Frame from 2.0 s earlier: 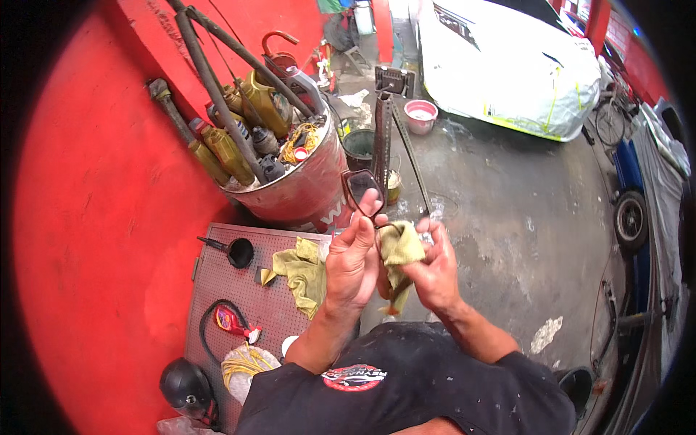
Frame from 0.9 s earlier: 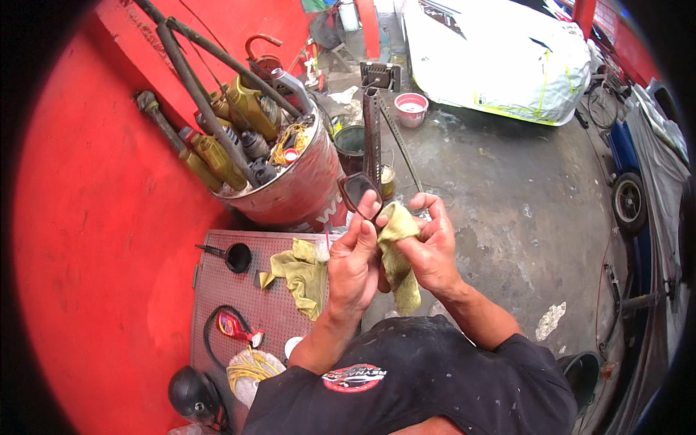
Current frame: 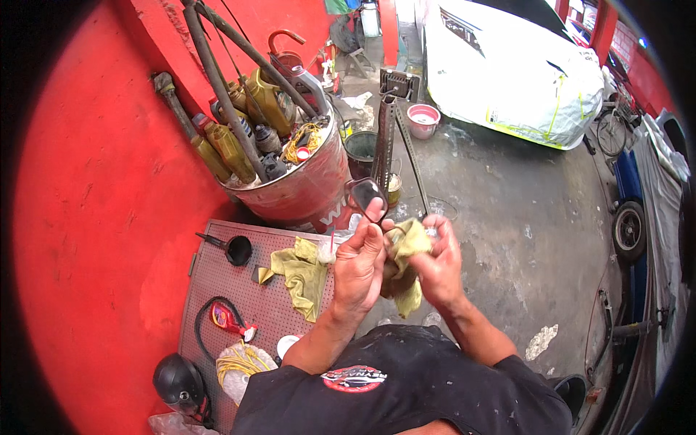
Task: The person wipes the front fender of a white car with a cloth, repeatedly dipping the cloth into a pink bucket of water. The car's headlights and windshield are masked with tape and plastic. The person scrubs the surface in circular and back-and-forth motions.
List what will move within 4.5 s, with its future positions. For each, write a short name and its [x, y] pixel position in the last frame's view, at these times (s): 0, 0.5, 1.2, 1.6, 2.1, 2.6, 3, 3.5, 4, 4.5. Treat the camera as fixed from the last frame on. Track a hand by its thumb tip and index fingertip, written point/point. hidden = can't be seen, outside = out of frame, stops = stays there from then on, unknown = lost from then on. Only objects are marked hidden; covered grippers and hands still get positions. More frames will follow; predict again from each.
brown-framed eyeglasses: [374, 212] [381, 215] [373, 220] [373, 225] [367, 220] [383, 225] [373, 222] [370, 223] [383, 217] [388, 226]
yellow cloth: [407, 259] [400, 265] [390, 259] [387, 262] [394, 271] [403, 261] [395, 274] [417, 274] [399, 265] [417, 268]
left hand: [373, 228]/[383, 207] [373, 230]/[380, 207] [362, 232]/[372, 212] [358, 230]/[372, 213] [356, 232]/[367, 213] [379, 242]/[392, 224] [362, 227]/[372, 215] [349, 222]/[369, 218] [374, 233]/[387, 219] [388, 242]/[402, 226]
right hand: [408, 247]/[424, 220] [397, 264]/[415, 235] [386, 258]/[403, 228] [382, 249]/[399, 224] [394, 256]/[408, 235] [396, 251]/[415, 228] [395, 270]/[410, 245] [433, 256]/[446, 232] [402, 266]/[413, 229] [415, 249]/[431, 214]

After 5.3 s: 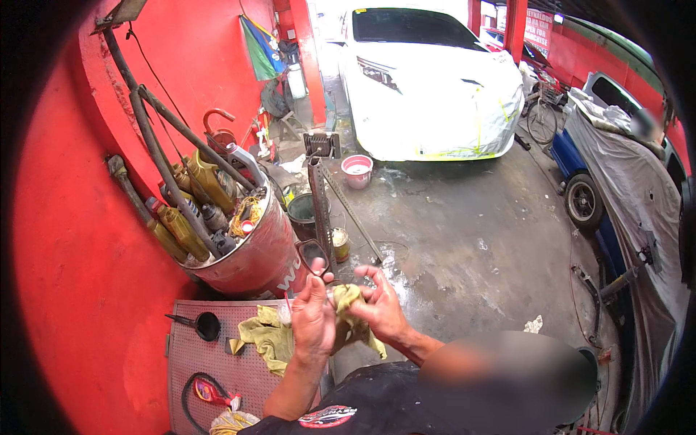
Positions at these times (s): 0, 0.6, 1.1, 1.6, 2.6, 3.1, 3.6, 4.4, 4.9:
brown-framed eyeglasses: [319, 270] [329, 269] [337, 272] [331, 292] [351, 299] [352, 294] [351, 291] [206, 402] [196, 400]
yellow cloth: [350, 313] [356, 309] [365, 312] [378, 300] [373, 300] [366, 297] [367, 301] [285, 331] [270, 361]
left hand: [313, 279]/[323, 262] [326, 283]/[332, 267] [329, 285]/[338, 275] [319, 291]/[331, 289] [351, 304]/[354, 308] [348, 304]/[350, 309] [349, 302]/[353, 305] [204, 407]/[202, 398] [204, 408]/[193, 396]
right hand: [347, 300]/[356, 267] [348, 292]/[357, 262] [349, 296]/[357, 266] [385, 280]/[386, 273] [362, 283]/[373, 259] [362, 282]/[374, 260] [362, 286]/[373, 263] [251, 322]/[241, 300] [294, 379]/[278, 362]

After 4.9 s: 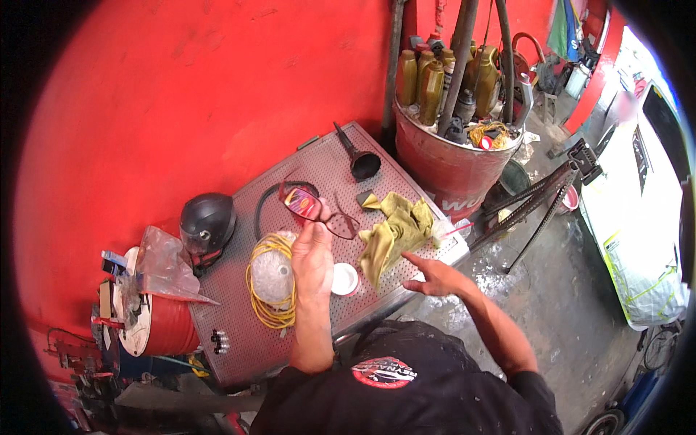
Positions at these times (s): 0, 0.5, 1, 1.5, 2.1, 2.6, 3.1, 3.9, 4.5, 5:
brown-framed eyeglasses: [321, 213] [490, 269] [537, 332] hidden hidden hidden hidden hidden hidden hidden
left hand: [320, 227]/[321, 208] [473, 274]/[489, 260] [514, 308]/[521, 301] [648, 347]/[661, 327] unknown
right hand: [405, 283]/[406, 256] [505, 275]/[491, 273] [559, 346]/[561, 339] unknown

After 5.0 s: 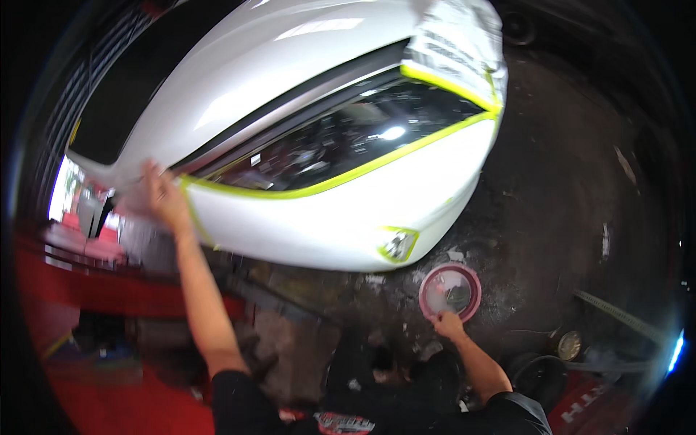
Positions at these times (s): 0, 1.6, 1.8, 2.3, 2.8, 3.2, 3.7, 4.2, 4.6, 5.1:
pink plastic basin: [450, 293] [387, 319] [378, 315] stops
dark sanding pad: [458, 296] [458, 296] [406, 310] [416, 295] [411, 294] [411, 296] [416, 302] [407, 268] [390, 214] [340, 77]
left hand: [162, 171]/[154, 161] [268, 279]/[247, 257] [343, 310]/[337, 294] [377, 298]/[373, 292] [378, 298]/[374, 290] [386, 296]/[380, 286] [392, 287]/[389, 281] [388, 282]/[384, 276] stops
right hand: [432, 320]/[439, 322] [395, 347]/[389, 333] [400, 337]/[396, 325] [412, 309]/[416, 293] [403, 295]/[405, 286] [405, 292]/[405, 287] [410, 306]/[408, 302] [401, 307]/[403, 299] [410, 296]/[413, 291] [287, 222]/[251, 210]

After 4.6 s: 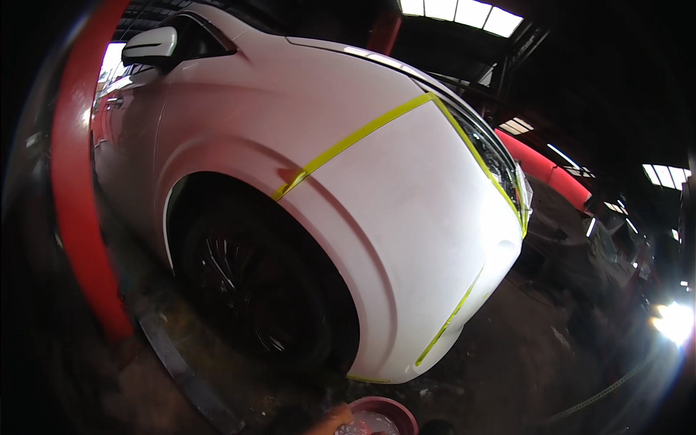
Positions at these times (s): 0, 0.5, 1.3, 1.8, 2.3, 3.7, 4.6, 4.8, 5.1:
dark sanding pad: [424, 320] [460, 172] [426, 122] [410, 173] [406, 143] [422, 114] [434, 124] [439, 157] [419, 173]
left hand: [346, 414]/[339, 408] [348, 409]/[339, 406] [363, 408]/[355, 407] stops
right hand: [380, 423]/[380, 420] [458, 201]/[463, 164] [405, 124]/[429, 100] [389, 171]/[404, 139] [379, 149]/[395, 117] [395, 127]/[411, 103] [412, 135]/[425, 104] [412, 157]/[424, 123] [392, 180]/[402, 145]

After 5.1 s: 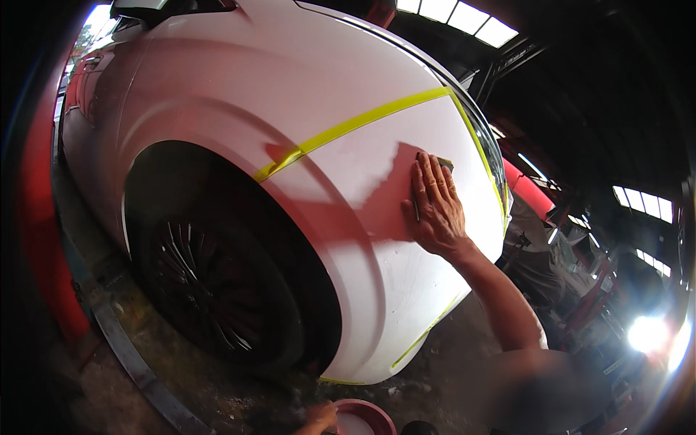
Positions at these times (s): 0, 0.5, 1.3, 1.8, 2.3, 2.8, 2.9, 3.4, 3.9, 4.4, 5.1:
dark sanding pad: [433, 176] [438, 119] [353, 159] [359, 189] [393, 185] [431, 297] [449, 238] [430, 321] [482, 203] [494, 219] [459, 229]
right hand: [411, 181]/[426, 146] [403, 135]/[419, 108] [339, 203]/[338, 162] [338, 216]/[335, 176] [374, 227]/[381, 190] [420, 294]/[419, 274] [436, 249]/[446, 222] [408, 317]/[429, 297] [454, 222]/[479, 202] [476, 218]/[492, 196] [427, 234]/[443, 197]

